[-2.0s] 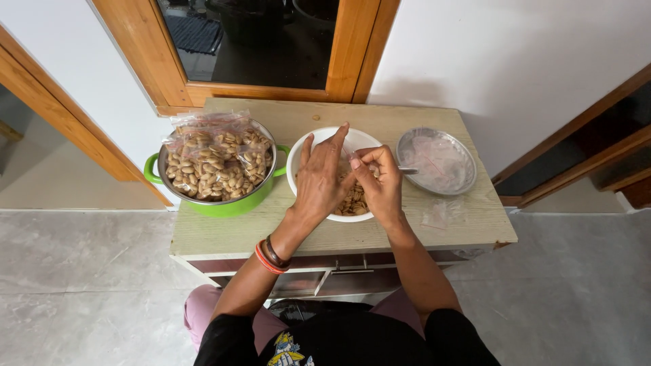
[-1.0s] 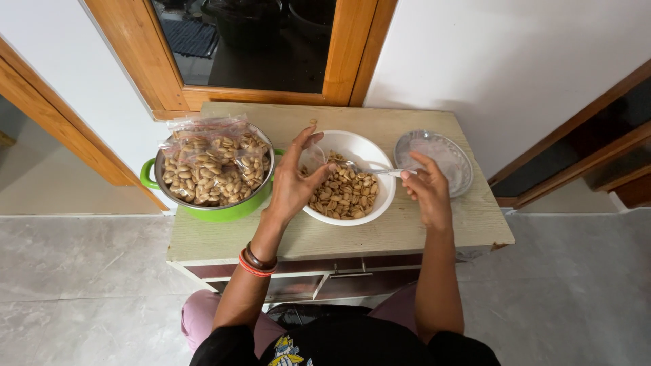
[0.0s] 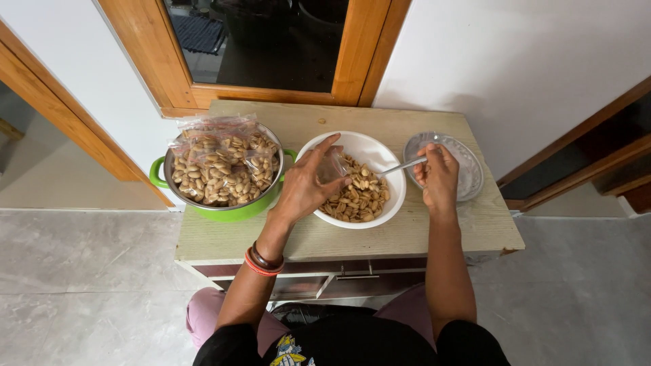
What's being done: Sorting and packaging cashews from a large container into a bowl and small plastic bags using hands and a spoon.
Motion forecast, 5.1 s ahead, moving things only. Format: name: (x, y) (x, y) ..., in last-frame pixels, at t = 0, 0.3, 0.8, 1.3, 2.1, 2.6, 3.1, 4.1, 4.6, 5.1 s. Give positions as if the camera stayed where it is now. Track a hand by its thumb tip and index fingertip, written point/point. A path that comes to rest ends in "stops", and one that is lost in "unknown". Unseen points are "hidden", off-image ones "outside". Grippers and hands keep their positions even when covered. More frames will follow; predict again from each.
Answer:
metal spoon: (399, 168) (403, 149) (374, 149) (380, 137) (390, 131) (365, 158) (394, 135) (377, 165) (392, 155) (386, 141)
right hand: (431, 145)/(420, 153) (452, 121)/(439, 132) (404, 117)/(393, 128) (416, 94)/(404, 109) (442, 103)/(424, 116) (382, 125)/(373, 136) (439, 93)/(425, 107) (404, 125)/(394, 137) (435, 112)/(423, 126) (441, 119)/(425, 127)

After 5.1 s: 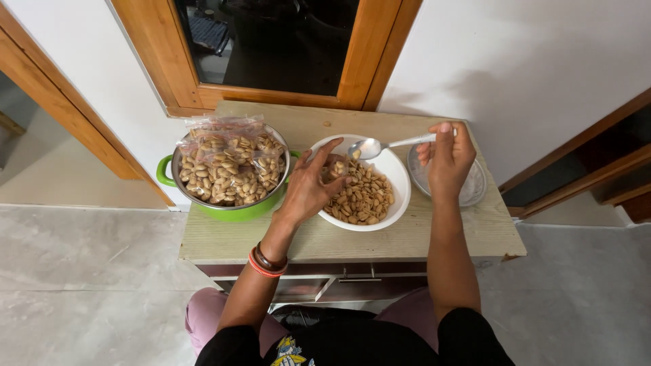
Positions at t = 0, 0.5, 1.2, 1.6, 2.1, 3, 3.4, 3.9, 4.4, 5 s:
small clear plastic bag (cashew packet): (336, 169) (335, 168) (352, 168) (350, 165) (350, 165) (348, 165) (349, 159) (350, 151) stops
metal spoon: (394, 144) (387, 179) (425, 165) stops
left hand: (349, 181)/(343, 139) (327, 172)/(342, 140) (347, 165)/(361, 123) (350, 168)/(368, 126) (350, 165)/(365, 125) (352, 160)/(364, 122) (358, 155)/(359, 133) (361, 160)/(364, 139) (356, 158)/(361, 138) (361, 161)/(358, 141)
right hand: (448, 124)/(431, 132) (425, 155)/(430, 151) (350, 158)/(350, 149) (357, 161)/(355, 153) (364, 155)/(360, 147) (358, 159)/(355, 151) (362, 153)/(359, 145) (360, 154)/(358, 140) (368, 148)/(366, 133) (362, 152)/(366, 133)

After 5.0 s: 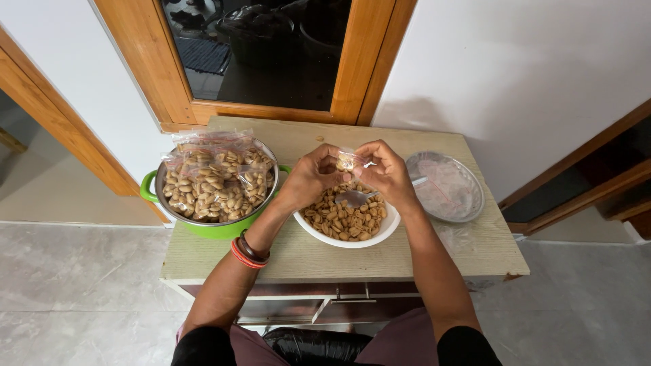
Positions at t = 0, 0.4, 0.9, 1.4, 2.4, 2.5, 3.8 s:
small clear plastic bag (cashew packet): (346, 167) (347, 169) (348, 171) (347, 174) (347, 173) (347, 173) (347, 180)
right hand: (354, 170)/(358, 151) (350, 172)/(350, 151) (350, 174)/(349, 161) (350, 171)/(350, 163) (356, 167)/(357, 157) (356, 165)/(357, 156) (356, 169)/(358, 165)

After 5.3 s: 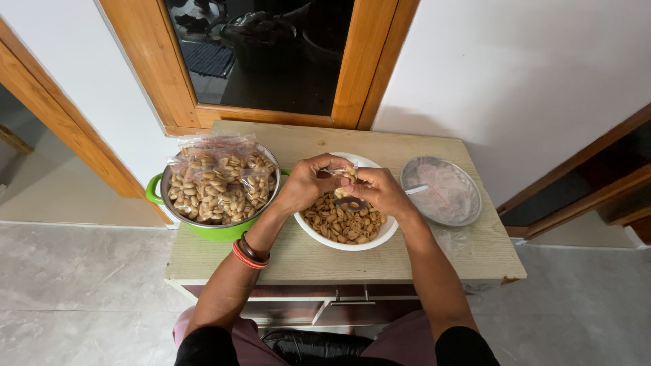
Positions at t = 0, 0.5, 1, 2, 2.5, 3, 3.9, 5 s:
small clear plastic bag (cashew packet): (344, 180) (347, 182) (345, 178) (169, 159) (198, 163) hidden hidden hidden
left hand: (354, 183)/(353, 166) (350, 182)/(351, 162) (339, 171)/(334, 152) (179, 159)/(179, 141) (180, 167)/(195, 163) (203, 174)/(202, 152) (251, 171)/(241, 146) (185, 160)/(185, 144)
right hand: (343, 187)/(347, 191) (353, 167)/(353, 165) (357, 159)/(358, 164) (413, 196)/(410, 189) (436, 202)/(431, 197) (449, 204)/(444, 200) (444, 170)/(438, 161) (462, 243)/(466, 231)

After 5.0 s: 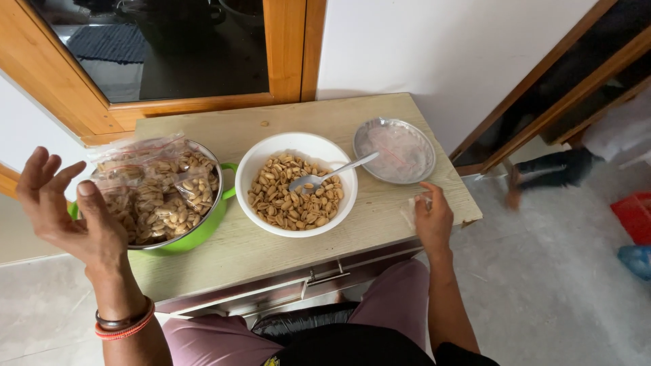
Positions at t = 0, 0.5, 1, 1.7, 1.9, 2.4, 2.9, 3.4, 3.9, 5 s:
small empty clear plastic bag: (415, 208) (406, 148) (387, 134) (348, 130) (320, 146) (298, 141) (282, 146) (289, 140) (275, 144) (278, 154)
left hand: (84, 188)/(85, 165) (83, 195)/(70, 173) (94, 214)/(99, 201) (310, 172)/(293, 146) (308, 144)/(302, 143) (290, 138)/(291, 142) (280, 137)/(280, 149) (296, 151)/(282, 121) (287, 142)/(276, 118) (299, 155)/(289, 121)
right hand: (420, 199)/(421, 185) (401, 145)/(411, 135) (394, 119)/(391, 122) (366, 133)/(374, 112) (337, 147)/(340, 123) (311, 139)/(313, 131) (283, 154)/(279, 131) (294, 150)/(291, 139) (291, 150)/(281, 124) (297, 154)/(287, 147)

